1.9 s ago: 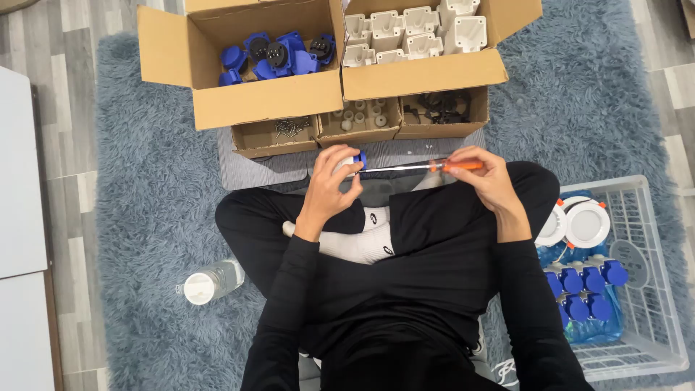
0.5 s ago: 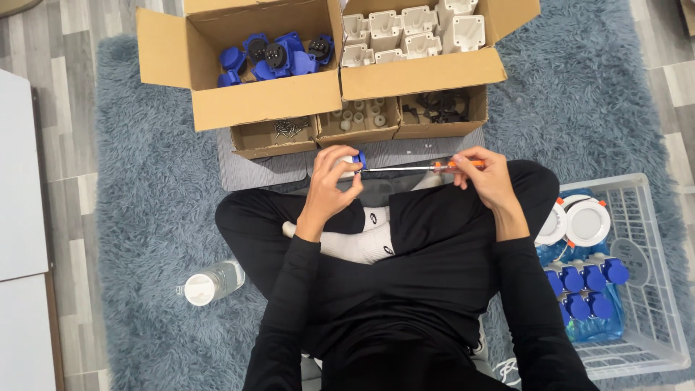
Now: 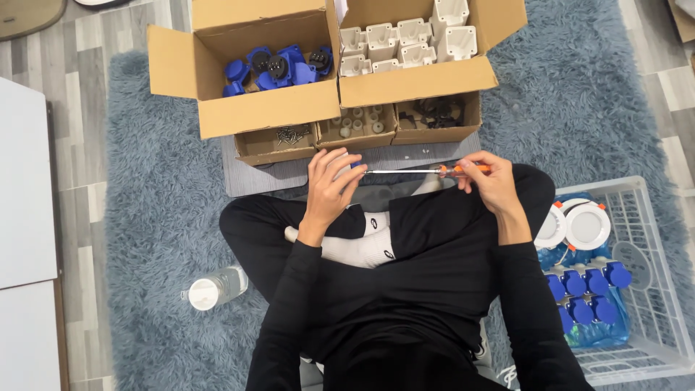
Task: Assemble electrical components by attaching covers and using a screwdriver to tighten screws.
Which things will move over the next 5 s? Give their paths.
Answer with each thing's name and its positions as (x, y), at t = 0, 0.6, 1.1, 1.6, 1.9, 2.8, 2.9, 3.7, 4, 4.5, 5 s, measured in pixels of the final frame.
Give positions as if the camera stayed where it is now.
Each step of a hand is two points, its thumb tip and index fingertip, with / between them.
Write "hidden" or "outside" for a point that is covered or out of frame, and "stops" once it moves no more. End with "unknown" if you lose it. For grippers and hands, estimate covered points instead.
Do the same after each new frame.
left hand: (363, 173)/(367, 164) (317, 155)/(312, 159) (360, 176)/(351, 150) (367, 184)/(358, 175) (361, 178)/(358, 175) stops
right hand: (464, 161)/(461, 162) (463, 163)/(458, 156) (469, 158)/(463, 152) (468, 160)/(463, 157) (462, 162)/(457, 159) (462, 160)/(456, 155) (461, 158)/(456, 154) (460, 155)/(454, 157) (451, 165)/(451, 153) (449, 166)/(449, 152) (452, 161)/(450, 153)

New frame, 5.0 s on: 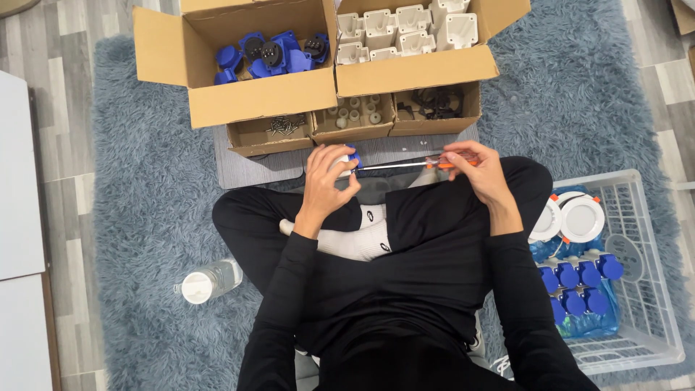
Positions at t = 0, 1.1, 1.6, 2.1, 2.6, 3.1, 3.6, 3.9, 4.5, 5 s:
orange-handled screwdriver: (428, 164) (426, 167) (409, 223) (400, 229) stops
blue socket cover with black insert: (354, 160) (349, 156) (349, 156) (348, 152) (346, 158) (336, 158) (366, 214) (365, 221) (351, 236) (314, 234)
black rubber gasket: hidden hidden hidden hidden hidden hidden (372, 212) (372, 218) (375, 224) (458, 106)
left hand: (353, 173)/(358, 163) (334, 156)/(336, 155) (296, 143)/(289, 147) (355, 181)/(362, 151) (343, 175)/(351, 170) (348, 172)/(346, 149) (379, 226)/(364, 210) (379, 233)/(360, 217) (371, 240)/(347, 229) (324, 236)/(310, 227)
right hand: (448, 154)/(446, 145) (453, 157)/(449, 156) (414, 211)/(410, 209) (399, 236)/(396, 232) (392, 231)/(389, 222) (392, 228)/(388, 220) (389, 198)/(384, 191) (375, 206)/(368, 205) (388, 206)/(383, 210) (466, 107)/(461, 106)

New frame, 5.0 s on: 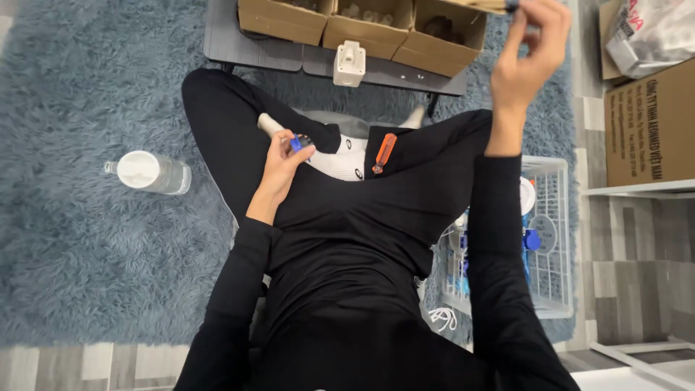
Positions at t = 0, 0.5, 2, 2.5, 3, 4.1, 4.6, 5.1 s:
orange-handled screwdriver: (381, 160) (381, 160) (394, 210) (386, 203) (385, 205) (372, 216) stops
blue socket cover with black insert: (301, 144) (289, 147) (298, 146) (310, 156) (314, 162) (306, 161) (298, 157) (299, 158)
left hand: (310, 153)/(296, 140) (278, 140)/(286, 135) (281, 135)/(299, 135) (324, 158)/(325, 146) (333, 162)/(331, 152) (335, 156)/(326, 168) (326, 150)/(316, 157) (326, 150)/(317, 159)
right hand: (517, 11)/(515, 4) (404, 121)/(401, 116) (406, 225)/(403, 208) (393, 214)/(392, 198) (388, 212)/(391, 201) (383, 222)/(372, 222) (376, 221)/(370, 211) (373, 227)/(372, 212)

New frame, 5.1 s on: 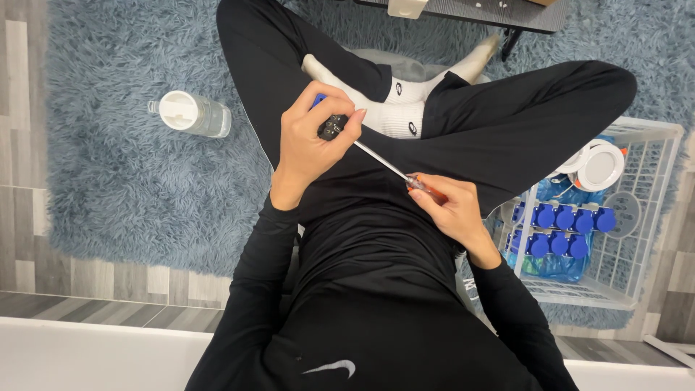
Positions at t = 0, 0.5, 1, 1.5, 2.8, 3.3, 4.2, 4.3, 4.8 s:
orange-handled screwdriver: (407, 179) (411, 179) (414, 176) (413, 175) (402, 203) (401, 204) (395, 191) (395, 197) (403, 232)
blue socket cover with black insert: (330, 121) (335, 124) (338, 123) (333, 121) (322, 126) (314, 126) (328, 110) (333, 111) (389, 142)
left hand: (364, 109)/(353, 120) (369, 113)/(360, 125) (372, 115)/(360, 127) (370, 112)/(354, 126) (356, 115)/(341, 130) (345, 111)/(337, 129) (358, 126)/(341, 87) (363, 128)/(345, 93) (379, 115)/(398, 126)
right hand: (412, 194)/(413, 178) (415, 194)/(416, 177) (414, 190)/(417, 172) (411, 187)/(413, 166) (403, 196)/(392, 208) (392, 199)/(393, 183) (398, 183)/(399, 170) (398, 182)/(400, 170) (376, 171)/(395, 117)

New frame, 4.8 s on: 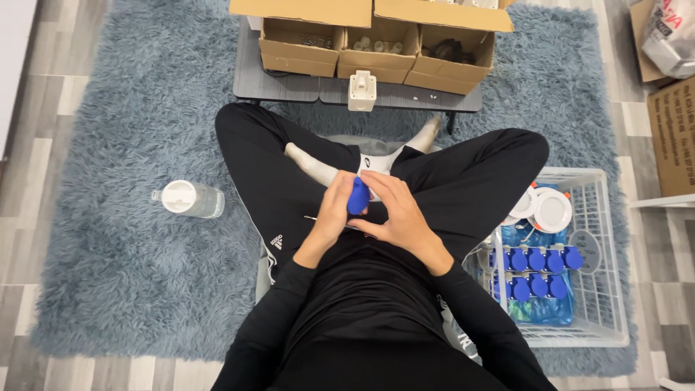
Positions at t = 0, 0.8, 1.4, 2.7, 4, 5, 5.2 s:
white square socket housing: (362, 91) (362, 91) (362, 91) (362, 91) (362, 91) (392, 79) (396, 77)
blue socket cover with black insert: (357, 197) (363, 214) (371, 210) (375, 189) hidden hidden hidden
left hand: (348, 175)/(364, 184) (349, 190)/(374, 188) (359, 186)/(381, 194) (381, 204)/(378, 169) (370, 86)/(364, 53) (381, 120)/(370, 76) (387, 116)/(378, 77)
right hand: (347, 221)/(359, 174) (388, 232)/(377, 204) (412, 201)/(392, 196) (386, 199)/(388, 177) (374, 198)/(370, 184) (431, 117)/(431, 106) (435, 115)/(435, 109)

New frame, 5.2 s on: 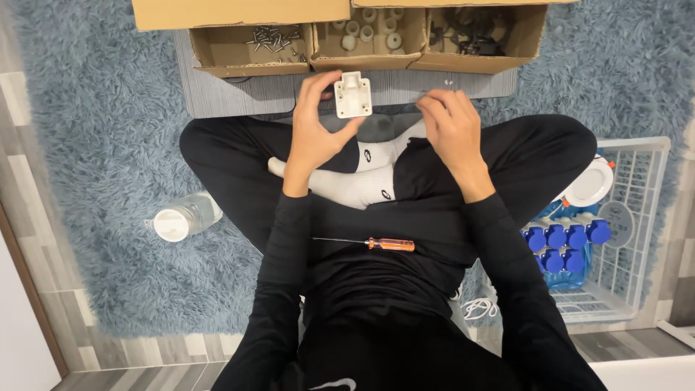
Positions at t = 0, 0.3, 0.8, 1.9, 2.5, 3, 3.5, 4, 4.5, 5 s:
white square socket housing: (353, 96) (367, 100) (372, 98) (381, 98) (376, 104) (374, 106) (376, 106) (375, 107) (377, 106) (383, 106)
left hand: (361, 119)/(341, 74) (375, 124)/(358, 76) (382, 119)/(360, 74) (395, 121)/(369, 83) (387, 127)/(373, 87) (389, 129)/(372, 87) (391, 128)/(373, 88) (389, 127)/(371, 87) (391, 130)/(373, 88) (395, 130)/(374, 89)
right hand: (423, 105)/(420, 101) (403, 104)/(403, 98) (400, 101)/(399, 92) (405, 92)/(401, 89) (385, 95)/(379, 88) (385, 96)/(378, 90) (385, 94)/(378, 88) (384, 97)/(377, 91) (389, 99)/(383, 95) (399, 115)/(391, 118)

